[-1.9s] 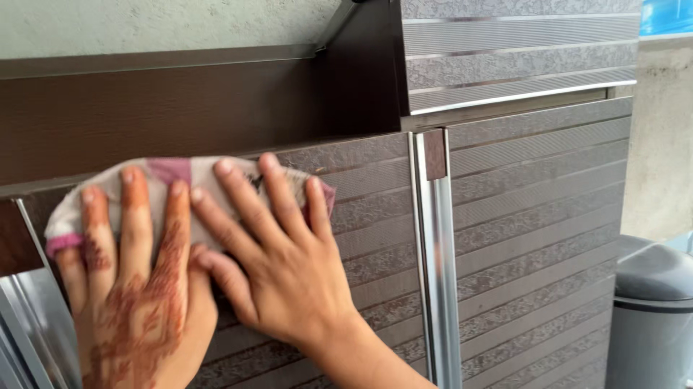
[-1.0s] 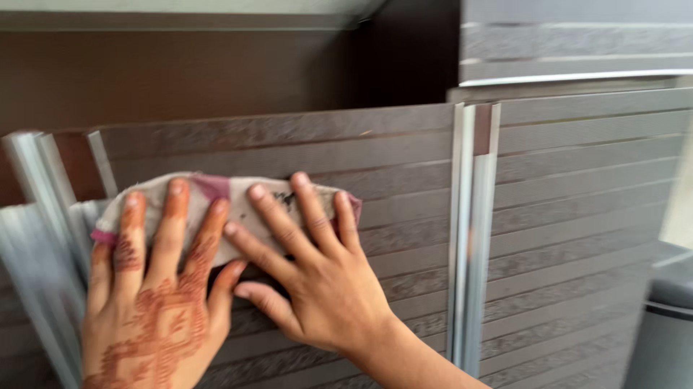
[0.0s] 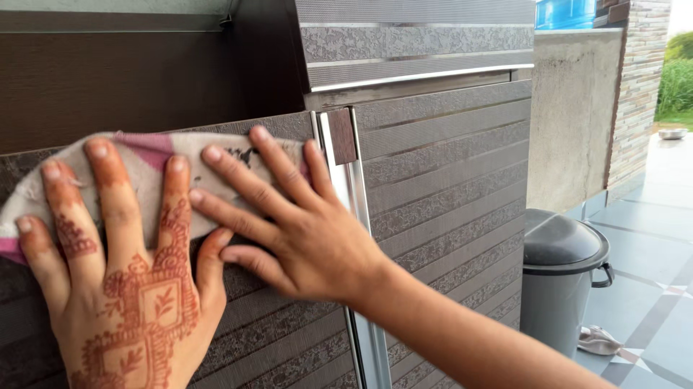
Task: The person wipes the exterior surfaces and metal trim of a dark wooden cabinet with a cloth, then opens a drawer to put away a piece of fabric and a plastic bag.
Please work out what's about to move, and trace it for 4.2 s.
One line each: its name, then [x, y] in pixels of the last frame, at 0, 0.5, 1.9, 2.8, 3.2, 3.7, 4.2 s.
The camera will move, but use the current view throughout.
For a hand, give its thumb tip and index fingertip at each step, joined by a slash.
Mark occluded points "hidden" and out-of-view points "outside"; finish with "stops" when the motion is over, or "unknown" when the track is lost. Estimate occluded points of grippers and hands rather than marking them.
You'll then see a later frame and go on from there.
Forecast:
white and pink cloth: [173, 178] [186, 216] outside outside outside outside outside
left hand: [225, 241]/[179, 159] [240, 285]/[208, 201] outside outside outside outside outside
right hand: [222, 263]/[193, 196] [241, 310]/[220, 230] outside outside outside outside outside

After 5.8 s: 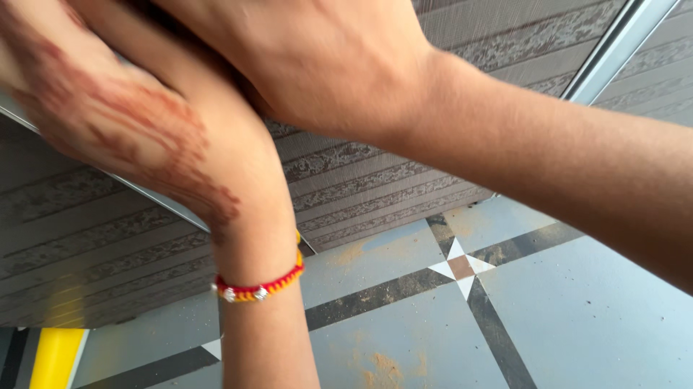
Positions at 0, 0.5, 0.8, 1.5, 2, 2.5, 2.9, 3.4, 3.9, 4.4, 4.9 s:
white and pink cloth: hidden [153, 75] [205, 159] [237, 203] [255, 225] [264, 232] [289, 245] [319, 242] [400, 221] [486, 130] hidden
left hand: [113, 41]/[22, 2] [216, 134]/[154, 112] [230, 187]/[185, 171] [270, 202]/[220, 207] [285, 233]/[248, 228] [284, 246]/[263, 230] [299, 258]/[285, 247] [336, 243]/[291, 245] [424, 213]/[384, 221] [510, 139]/[467, 145] unknown
right hand: [223, 34]/outside [258, 141]/[185, 104] [276, 179]/[227, 163] [294, 220]/[251, 211] [308, 244]/[267, 234] [317, 254]/[280, 236] [342, 259]/[310, 247] [364, 261]/[338, 239] [447, 233]/[423, 217] [529, 150]/[526, 125] unknown

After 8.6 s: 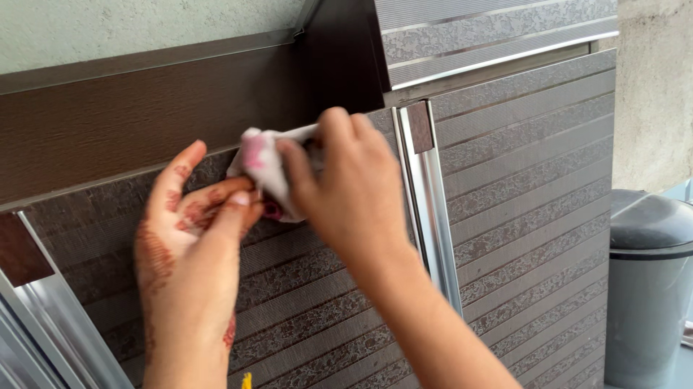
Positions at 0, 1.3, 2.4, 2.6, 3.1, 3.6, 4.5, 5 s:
white and pink cloth: [269, 168] [272, 155] [286, 164] [282, 170] [279, 149] [259, 181] [267, 168] [263, 171]
right hand: [277, 142]/[314, 146] [203, 264]/[183, 204] [223, 256]/[229, 180] [226, 258]/[229, 188] [217, 240]/[218, 166] [194, 284]/[209, 201] [206, 269]/[214, 189] [206, 274]/[214, 195]

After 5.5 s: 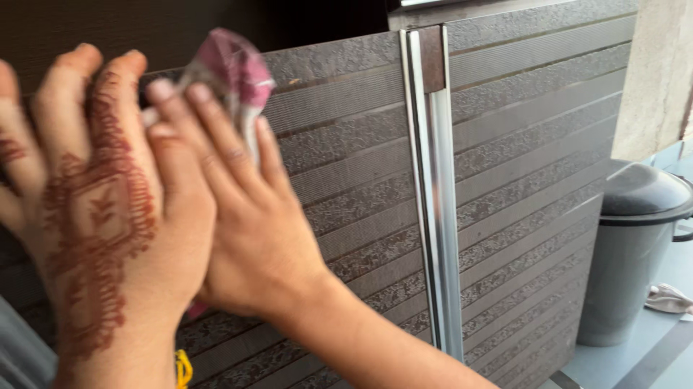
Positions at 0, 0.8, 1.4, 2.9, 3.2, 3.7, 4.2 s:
white and pink cloth: [225, 84] [268, 76] [296, 71] [435, 340] [443, 355] [451, 377] outside
left hand: [168, 138]/[138, 77] [170, 155]/[154, 113] [300, 128]/[271, 75] [395, 174]/[387, 149] [423, 284]/[423, 238] [445, 347]/[447, 304] [448, 353]/[440, 337]
right hand: [162, 217]/[170, 110] [173, 202]/[214, 85] [209, 148]/[241, 62] [427, 327]/[433, 305] [437, 340]/[442, 318] [447, 360]/[447, 343] outside/[445, 369]

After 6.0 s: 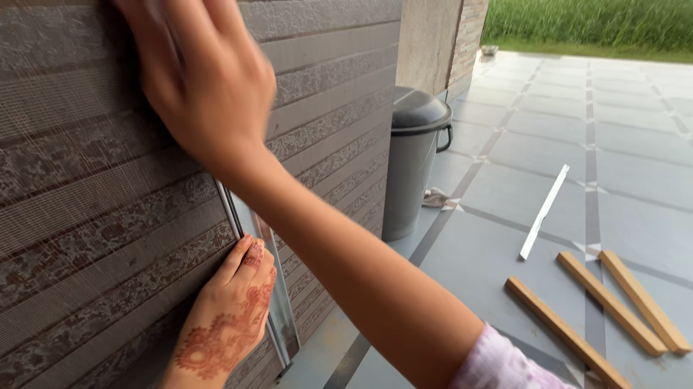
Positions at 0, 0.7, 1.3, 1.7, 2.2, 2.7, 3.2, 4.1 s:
white and pink cloth: hidden hidden [310, 199] [283, 148] [256, 166] [351, 123] [332, 186] [275, 348]
left hand: [268, 299]/[266, 253] [277, 283]/[263, 255] [258, 271]/[249, 273] [268, 273]/[260, 270] [259, 267]/[247, 269] [262, 264]/[249, 270] [269, 258]/[255, 268] [271, 240]/[257, 253]
right hand: [149, 46]/[163, 49] outside [341, 155]/[344, 168] [284, 155]/[285, 139] [268, 175]/[273, 168] [363, 112]/[364, 116] [333, 193]/[334, 189] [302, 325]/[305, 328]

